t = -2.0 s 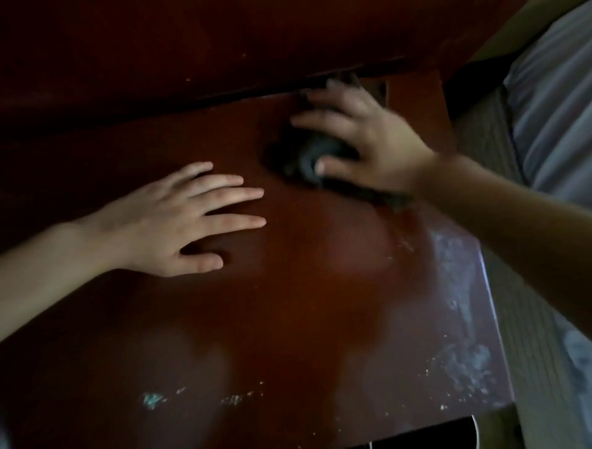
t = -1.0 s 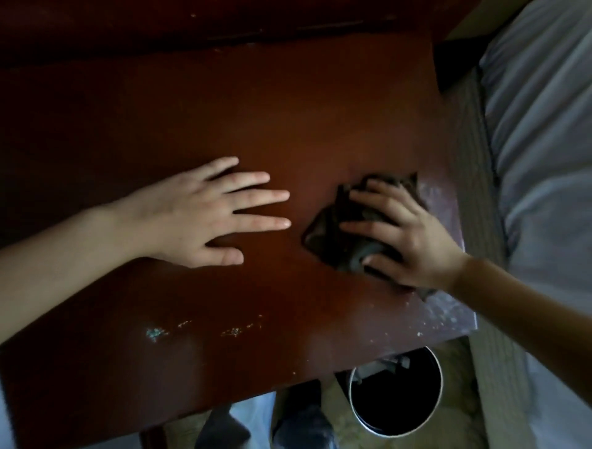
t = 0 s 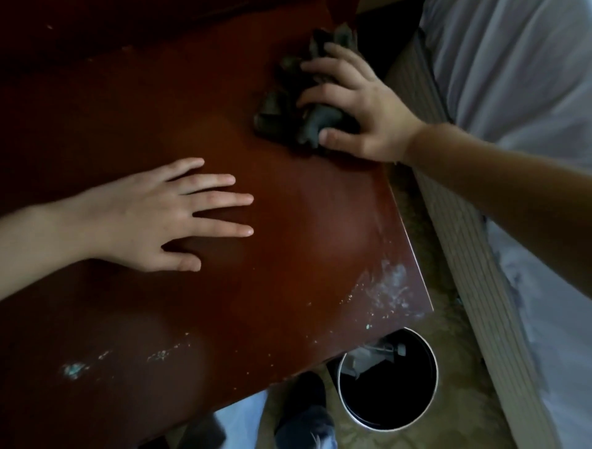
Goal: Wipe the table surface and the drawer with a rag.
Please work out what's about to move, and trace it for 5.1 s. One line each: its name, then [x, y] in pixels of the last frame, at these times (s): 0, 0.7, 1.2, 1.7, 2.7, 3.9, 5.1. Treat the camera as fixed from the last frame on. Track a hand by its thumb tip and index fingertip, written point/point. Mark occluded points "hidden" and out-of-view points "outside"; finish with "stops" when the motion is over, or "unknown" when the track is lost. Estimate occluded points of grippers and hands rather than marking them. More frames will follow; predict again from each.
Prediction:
dark green rag: [305, 102] [376, 269] [284, 333] [252, 283] [137, 91] [185, 376] [58, 363]
left hand: [210, 258]/[240, 216] [242, 318]/[279, 275] [189, 307]/[223, 260] [107, 271]/[140, 211] [2, 206]/[5, 118] [13, 356]/[55, 309] outside
right hand: [310, 143]/[303, 111] [355, 288]/[345, 246] [255, 400]/[230, 354] [230, 331]/[200, 280] [130, 107]/[112, 50] [187, 432]/[132, 383] [38, 391]/[41, 313]

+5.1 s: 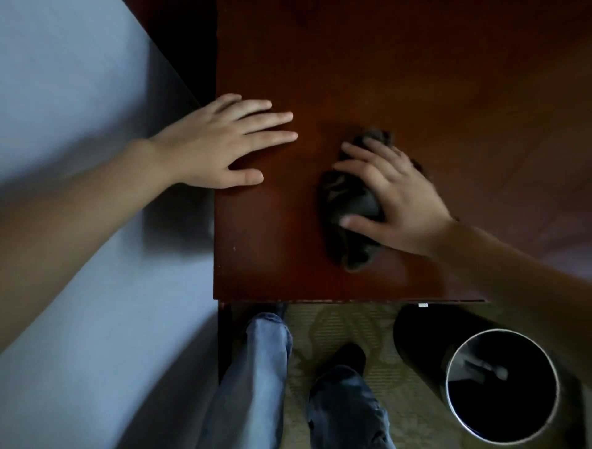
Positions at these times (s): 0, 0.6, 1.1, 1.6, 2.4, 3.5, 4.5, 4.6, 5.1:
dark green rag: [359, 199] [363, 172] [268, 16] [404, 8] [262, 37] [288, 294] [259, 346] [270, 354] [305, 341]
left hand: [265, 172]/[293, 125] [327, 115]/[337, 78] [295, 51]/[309, 26] [431, 37]/outside [275, 79]/[297, 51] [316, 304]/[322, 268] [230, 347]/[206, 313] [253, 346]/[238, 311] [333, 301]/[345, 278]
right hand: [335, 215]/[333, 165] [379, 138]/[355, 102] [441, 98]/[434, 64] [464, 91]/[467, 83] [428, 115]/[408, 88] [471, 283]/[446, 251] [447, 303]/[435, 274] [447, 303]/[437, 272] [451, 314]/[435, 273]

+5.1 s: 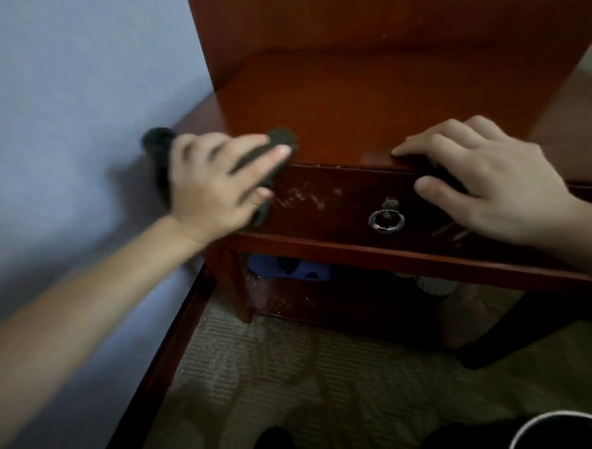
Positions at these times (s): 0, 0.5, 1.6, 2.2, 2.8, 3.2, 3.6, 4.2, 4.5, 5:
dark green rag: [222, 171] [198, 178] [301, 172] outside outside outside outside [474, 213] outside [527, 226]
left hand: [275, 180]/[289, 138] [207, 162]/[194, 129] [381, 176]/[384, 142] outside outside [440, 195]/[462, 150] [407, 192]/[438, 143] [356, 196]/[387, 140] [359, 199]/[386, 141] [370, 191]/[389, 141]
right hand: [415, 174]/[393, 145] [424, 174]/[397, 144] [476, 147]/[432, 145] outside outside outside [583, 222]/outside [454, 220]/[476, 158] [573, 234]/outside [502, 235]/[534, 180]

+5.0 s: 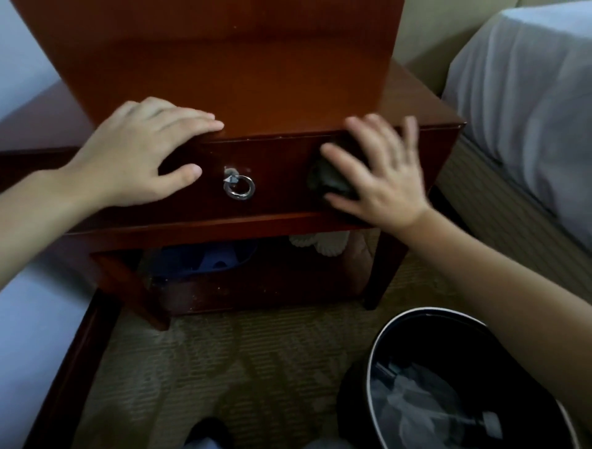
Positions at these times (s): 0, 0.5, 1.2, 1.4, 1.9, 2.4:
dark green rag: [338, 174] [464, 107] [487, 72] [492, 85] [441, 95] [457, 97]
left hand: [202, 164]/[217, 118] [316, 160]/[339, 122] [400, 96]/[407, 66] [433, 89]/[407, 68] [442, 102]/[407, 76] [449, 112]/[417, 81]
right hand: [327, 185]/[330, 136] [478, 67]/[468, 36] [466, 80]/[466, 58] [479, 74]/[485, 51] [446, 84]/[428, 68] [471, 108]/[442, 92]

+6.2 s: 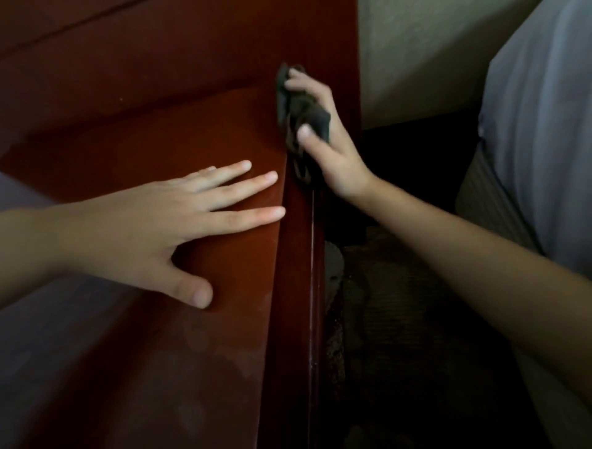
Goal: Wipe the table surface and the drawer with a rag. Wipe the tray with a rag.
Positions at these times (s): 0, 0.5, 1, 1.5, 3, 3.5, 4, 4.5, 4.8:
dark green rag: hidden hidden [299, 260] outside hidden hidden hidden hidden hidden

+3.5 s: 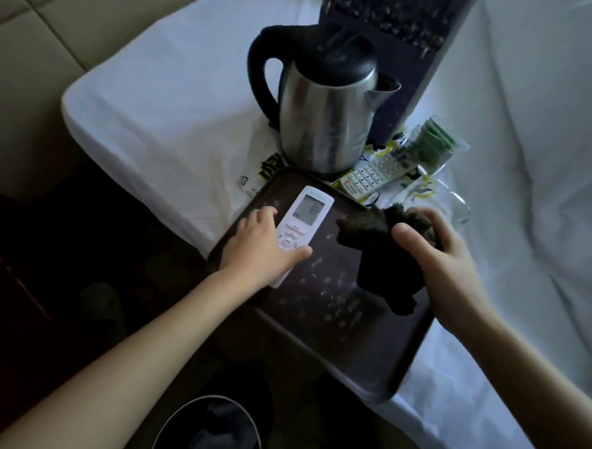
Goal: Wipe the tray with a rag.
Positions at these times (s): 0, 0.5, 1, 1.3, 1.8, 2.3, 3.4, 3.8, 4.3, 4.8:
dark green rag: [387, 252] [450, 263] [458, 280] [404, 277] [400, 277] [380, 261] outside outside outside outside
white air-conditioner remote: [298, 227] [396, 204] [439, 206] [439, 206] [439, 206] [439, 206] hidden hidden hidden hidden
brown plastic tray: [328, 287] [328, 287] [328, 287] [328, 287] [322, 282] [235, 337] outside outside outside outside
left hand: [310, 247]/[274, 208] [385, 233]/[378, 189] [353, 211]/[346, 195] [262, 232]/[255, 193] [252, 246]/[248, 227] [106, 331]/[143, 282] outside outside outside outside
right hand: [386, 228]/[395, 229] [445, 203]/[457, 229] [439, 224]/[450, 248] [391, 241]/[386, 240] [390, 237]/[380, 235] [393, 199]/[382, 208] outside outside outside outside

